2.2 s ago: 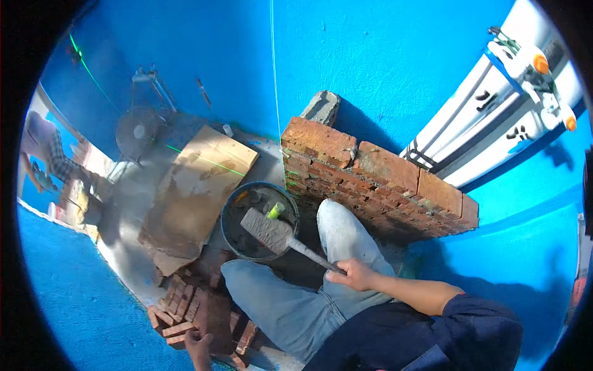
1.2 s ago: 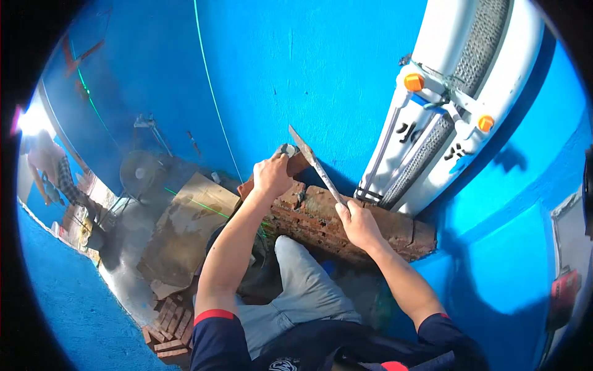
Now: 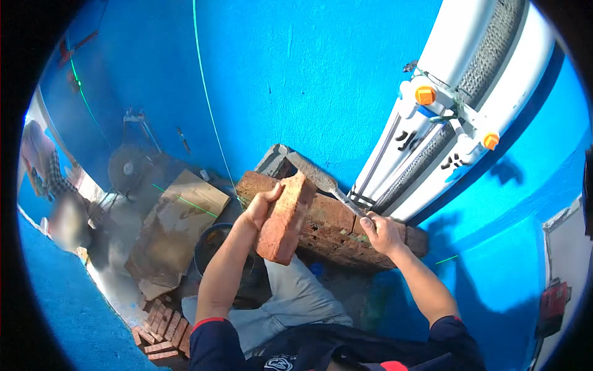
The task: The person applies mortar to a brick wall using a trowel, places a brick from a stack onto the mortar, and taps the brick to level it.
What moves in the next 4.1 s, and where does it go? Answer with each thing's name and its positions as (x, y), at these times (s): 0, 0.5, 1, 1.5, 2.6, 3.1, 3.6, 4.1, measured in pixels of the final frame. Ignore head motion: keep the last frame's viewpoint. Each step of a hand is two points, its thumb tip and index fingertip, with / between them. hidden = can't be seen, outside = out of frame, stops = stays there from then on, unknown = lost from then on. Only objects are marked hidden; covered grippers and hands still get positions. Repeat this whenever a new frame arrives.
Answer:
long metal brick trowel: (330, 188) (345, 182) (340, 177) (337, 149) (362, 163) (362, 189) (345, 227) (335, 242)
red brick: (286, 219) (302, 215) (296, 227) (302, 235) (301, 224) (301, 238) (260, 188) (257, 184)
left hand: (276, 183)/(294, 190) (294, 183)/(312, 187) (286, 208)/(294, 195) (295, 213)/(292, 198) (288, 194)/(312, 189) (282, 208)/(304, 201) (233, 181)/(267, 167) (260, 186)/(257, 171)
right hand: (363, 219)/(367, 224) (392, 216)/(398, 218) (352, 237)/(354, 250) (319, 234)/(321, 222) (390, 208)/(394, 219) (389, 229)/(393, 240) (356, 265)/(356, 284) (350, 283)/(352, 300)

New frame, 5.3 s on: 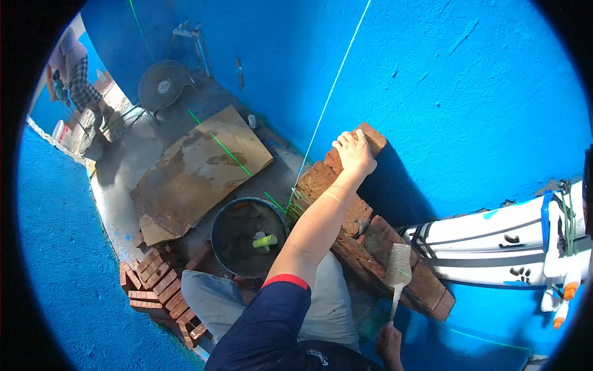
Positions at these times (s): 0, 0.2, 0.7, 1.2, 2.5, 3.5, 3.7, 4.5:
long metal brick trowel: (398, 278) (393, 278) (391, 271) (386, 274) (390, 274) (435, 232) (436, 233) (485, 252)
red brick: (365, 142) (367, 142) (373, 150) (368, 162) (364, 142) (373, 212) (381, 224) (359, 261)
left hand: (365, 157)/(355, 129) (363, 155)/(354, 131) (357, 133)/(372, 139) (359, 133)/(382, 139) (368, 159)/(355, 120) (369, 233)/(386, 188) (371, 247)/(382, 196) (351, 230)/(380, 234)
right hand: (389, 323)/(382, 339) (382, 326)/(380, 339) (380, 318)/(374, 330) (374, 319)/(367, 332) (381, 318)/(371, 333) (429, 291)/(426, 288) (430, 294)/(422, 298) (459, 315)/(447, 317)

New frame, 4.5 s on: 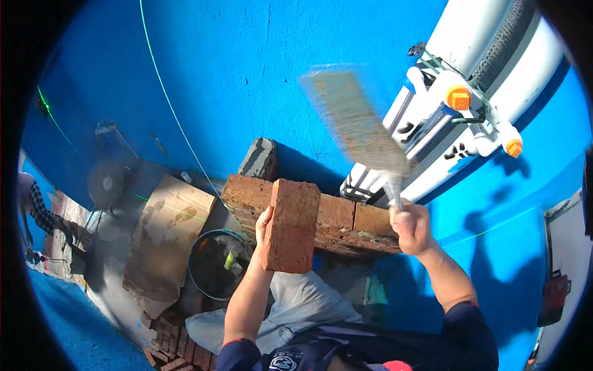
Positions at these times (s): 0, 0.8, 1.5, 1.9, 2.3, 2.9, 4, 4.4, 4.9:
long metal brick trowel: (378, 153) (353, 212) (355, 223) (343, 221) (345, 225) (350, 228) (336, 167) (293, 140) (276, 135)
red brick: (292, 226) (269, 154) (262, 148) (261, 174) (262, 164) (258, 145) (269, 145) (264, 147) (262, 146)
left hand: (268, 205)/(298, 198) (280, 152)/(257, 138) (265, 134)/(254, 130) (237, 159)/(254, 151) (242, 140)/(265, 133) (271, 152)/(249, 132) (284, 159)/(263, 142) (278, 166)/(268, 155) (279, 165)/(268, 155)
right hand: (392, 216)/(395, 228) (375, 256)/(377, 269) (369, 266)/(372, 280) (362, 267)/(364, 278) (360, 272)/(362, 284) (359, 275)/(364, 287) (356, 225)/(354, 230) (321, 190)/(322, 173) (303, 176)/(306, 161)

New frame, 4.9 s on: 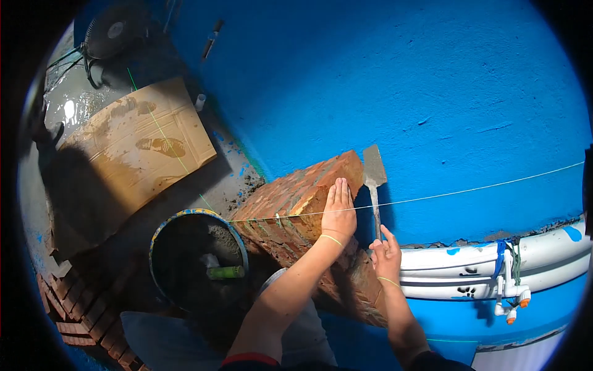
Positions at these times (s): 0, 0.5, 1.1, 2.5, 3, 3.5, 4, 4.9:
long metal brick trowel: (373, 178) (368, 175) (361, 174) (379, 167) (311, 163) (307, 195) (348, 156) (348, 149)
left hand: (350, 206)/(345, 184) (350, 204)/(345, 184) (349, 204)/(345, 183) (359, 240)/(360, 217) (287, 318)/(285, 314) (279, 307)/(278, 303) (275, 306)/(273, 303) (268, 298)/(266, 296)
right hand: (375, 241)/(381, 227) (370, 236)/(374, 222) (365, 232)/(369, 220) (392, 222)/(393, 211) (368, 163)/(387, 173) (359, 165)/(387, 164) (391, 140)/(410, 142) (395, 138)/(410, 139)

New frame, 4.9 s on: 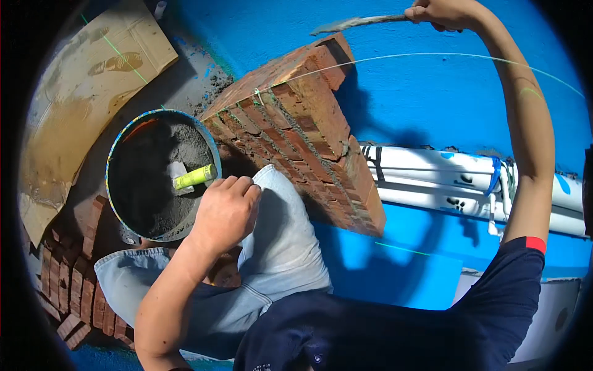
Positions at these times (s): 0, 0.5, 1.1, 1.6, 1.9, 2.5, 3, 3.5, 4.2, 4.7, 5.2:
long metal brick trowel: (350, 23) (295, 36) (298, 29) (302, 45) (303, 37) (369, 44) (343, 197) (327, 192) (359, 161) (344, 178) (331, 208)
left hand: (252, 202)/(250, 199) (252, 196)/(247, 197) (253, 195)/(248, 193) (250, 196)/(245, 193) (253, 194)/(248, 195) (253, 199)/(250, 184) (262, 149)/(281, 133) (300, 129)/(326, 114) (300, 132)/(327, 116) (298, 139)/(328, 119) (268, 288)/(265, 280)
right hand: (410, 19)/(424, 26) (370, 37)/(373, 28) (378, 41)/(380, 34) (379, 45)/(382, 41) (378, 43)/(380, 41) (441, 89)/(441, 107) (378, 241)/(379, 240) (358, 237)/(361, 233) (383, 203)/(379, 218) (357, 224)/(358, 218) (336, 266)/(334, 269)

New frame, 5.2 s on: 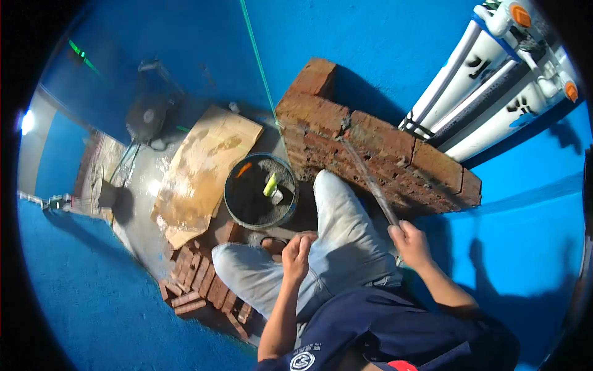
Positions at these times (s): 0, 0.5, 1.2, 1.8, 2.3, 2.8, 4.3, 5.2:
long metal brick trowel: (364, 173) (211, 223) (214, 216) (213, 215) (211, 217) (220, 212) (222, 215) (205, 215)
green-handled mortar trowel: (272, 188) (270, 188) (272, 163) (298, 193) (295, 192) (302, 166) (372, 98) (291, 193)
left hand: (307, 239)/(313, 239) (233, 221)/(230, 220) (225, 212)/(221, 213) (225, 210)/(220, 213) (225, 214)/(221, 213) (230, 212)/(225, 210) (231, 214)/(230, 213) (223, 218)/(218, 218)
right hand: (393, 230)/(399, 237) (273, 212)/(275, 199) (273, 165)/(279, 155) (296, 186)/(303, 173) (301, 183)/(309, 179) (327, 166)/(336, 182) (377, 140)/(390, 133) (286, 195)/(299, 190)

